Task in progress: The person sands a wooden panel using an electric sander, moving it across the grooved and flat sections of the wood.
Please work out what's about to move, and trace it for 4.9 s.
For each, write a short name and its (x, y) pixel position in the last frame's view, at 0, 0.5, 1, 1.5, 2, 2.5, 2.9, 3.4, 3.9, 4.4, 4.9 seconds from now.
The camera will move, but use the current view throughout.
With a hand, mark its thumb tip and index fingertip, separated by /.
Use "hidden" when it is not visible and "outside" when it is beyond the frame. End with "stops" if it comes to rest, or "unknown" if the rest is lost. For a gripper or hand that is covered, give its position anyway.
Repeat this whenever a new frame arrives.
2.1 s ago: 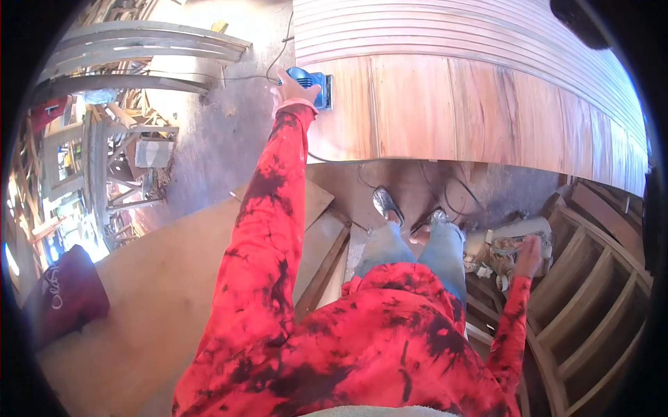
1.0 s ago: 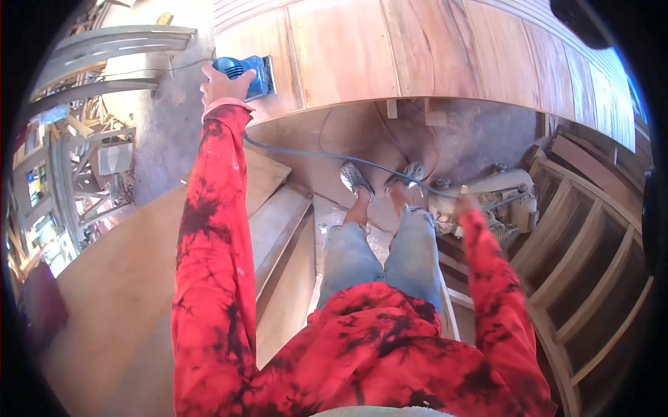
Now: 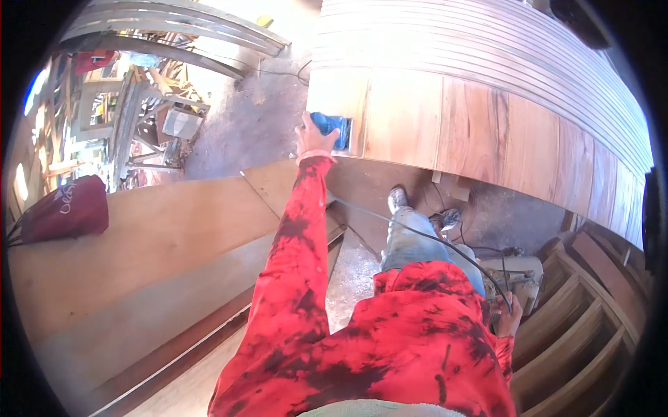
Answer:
blue electric sander: (330, 130) (335, 73) (337, 91) (341, 144) (347, 105) (353, 65) (352, 95) (350, 150) (372, 119) (381, 80) (384, 67)
black power cord: (428, 236) (421, 194) (435, 185) (439, 211) (440, 191) (441, 187) (451, 186) (446, 218) (456, 214) (463, 194) (466, 196)
left hand: (338, 132)/(307, 114) (343, 73)/(314, 56) (346, 94)/(315, 74) (350, 148)/(315, 128) (355, 109)/(324, 86) (364, 67)/(332, 48) (360, 97)/(330, 78) (357, 155)/(325, 132) (380, 124)/(348, 101) (387, 83)/(359, 65) (390, 69)/(362, 53)
right hand: (514, 294)/(502, 300) (492, 286)/(485, 292) (503, 263)/(495, 274) (516, 255)/(509, 265) (515, 256)/(505, 267) (506, 271)/(494, 280) (514, 266)/(504, 276) (522, 264)/(518, 274) (516, 279)/(513, 287) (512, 285)/(505, 286) (511, 287)/(504, 290)

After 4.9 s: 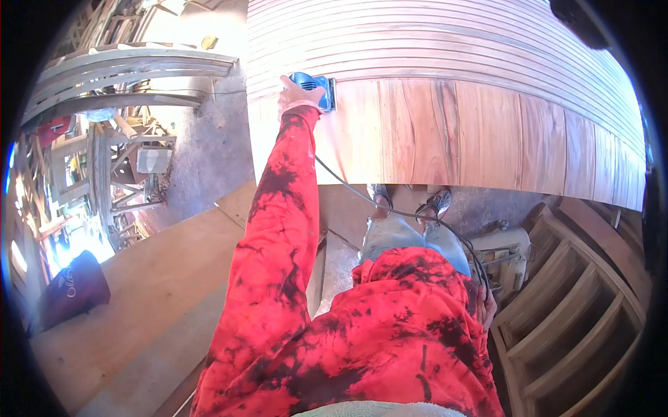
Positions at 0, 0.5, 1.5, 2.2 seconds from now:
blue electric sander: (312, 92) (309, 118) (322, 186) (314, 121)
black power cord: (413, 216) (416, 214) (417, 235) (423, 215)
left hand: (318, 93)/(286, 82) (317, 120)/(280, 109) (329, 190)/(297, 181) (322, 123)/(286, 108)
right hand: (482, 286)/(476, 289) (487, 282)/(480, 286) (494, 272)/(491, 282) (489, 278)/(481, 284)

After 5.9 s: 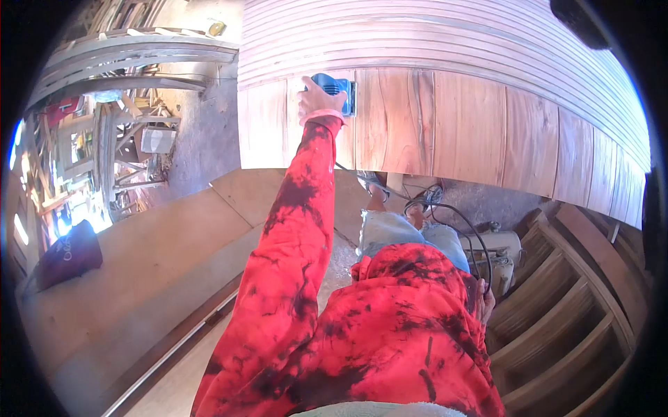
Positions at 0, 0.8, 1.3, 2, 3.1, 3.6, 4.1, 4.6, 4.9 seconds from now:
blue electric sander: (331, 94) (330, 168) (327, 138) (335, 76) (358, 161) (356, 93) (358, 72) (358, 100) (366, 123)
black power cord: (426, 203) (423, 221) (421, 218) (424, 204) (449, 220) (447, 200) (443, 204) (445, 202) (455, 206)
left hand: (340, 95)/(307, 83) (340, 171)/(301, 157) (336, 142)/(297, 123) (343, 77)/(306, 60) (369, 166)/(325, 147) (365, 96)/(326, 76) (370, 74)/(330, 58) (366, 102)/(335, 86) (377, 129)/(343, 109)
right hand: (484, 281)/(475, 289) (488, 271)/(481, 278) (486, 274)/(478, 279) (481, 282)/(472, 288) (511, 272)/(501, 280) (496, 278)/(487, 287) (496, 279)/(486, 287) (499, 275)/(489, 283) (508, 262)/(501, 271)

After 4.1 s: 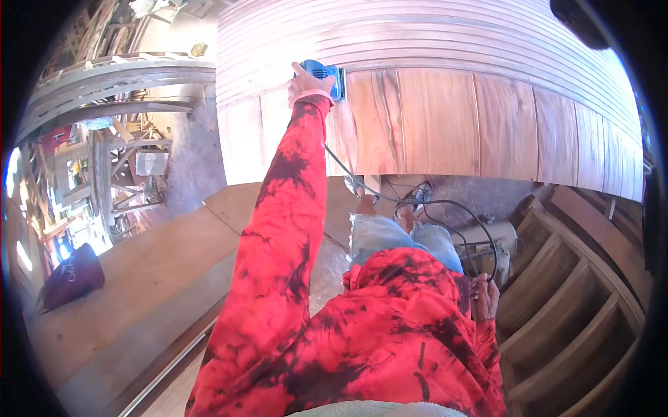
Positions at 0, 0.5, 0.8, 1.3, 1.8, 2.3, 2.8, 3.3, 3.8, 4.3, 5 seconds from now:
blue electric sander: (323, 80) (325, 108) (334, 130) (348, 160) (351, 159) (362, 123) (360, 82) (355, 97) (365, 152) (353, 166) (370, 106)
black power cord: (426, 202) (429, 200) (438, 203) (449, 187) (441, 188) (452, 184) (450, 186) (443, 185) (444, 186) (370, 229) (386, 188)
left hand: (334, 81)/(294, 70) (333, 109)/(301, 97) (345, 134)/(310, 118) (361, 173)/(325, 149) (366, 170)/(332, 149) (371, 131)/(330, 108) (370, 88)/(330, 66) (366, 104)/(324, 84) (376, 162)/(334, 140) (368, 175)/(334, 157) (373, 239)/(368, 236)
right hand: (487, 274)/(477, 283) (490, 269)/(482, 278) (499, 255)/(493, 264) (509, 223)/(515, 230) (488, 228)/(495, 237) (507, 228)/(513, 239) (513, 232)/(518, 241) (511, 231)/(516, 239) (485, 212)/(489, 203) (345, 177)/(372, 140) (365, 112)/(370, 71)

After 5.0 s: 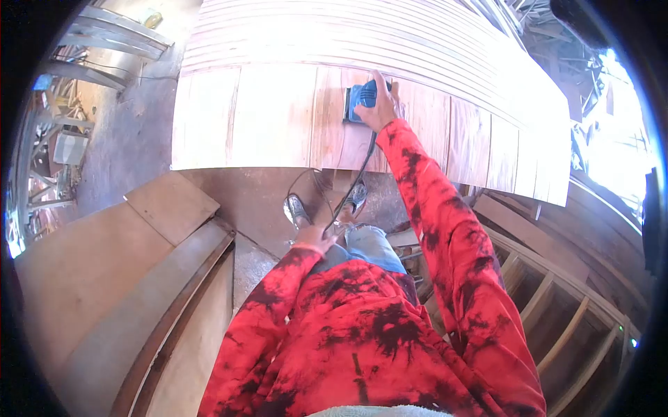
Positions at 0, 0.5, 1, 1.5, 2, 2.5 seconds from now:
blue electric sander: (365, 102) (368, 71) (369, 101) (372, 143) (374, 171) (385, 129)
black power cord: (353, 186) (346, 189) (344, 215) (335, 237) (328, 246) (344, 221)
left hand: (333, 237)/(326, 234) (298, 264)/(291, 264) (278, 272)/(269, 272) (268, 268)/(255, 269) (265, 267)/(253, 268) (280, 265)/(267, 267)
right hand: (360, 107)/(375, 71) (361, 75)/(371, 41) (363, 105)/(380, 69) (369, 149)/(385, 115) (372, 182)/(388, 145) (383, 137)/(396, 101)

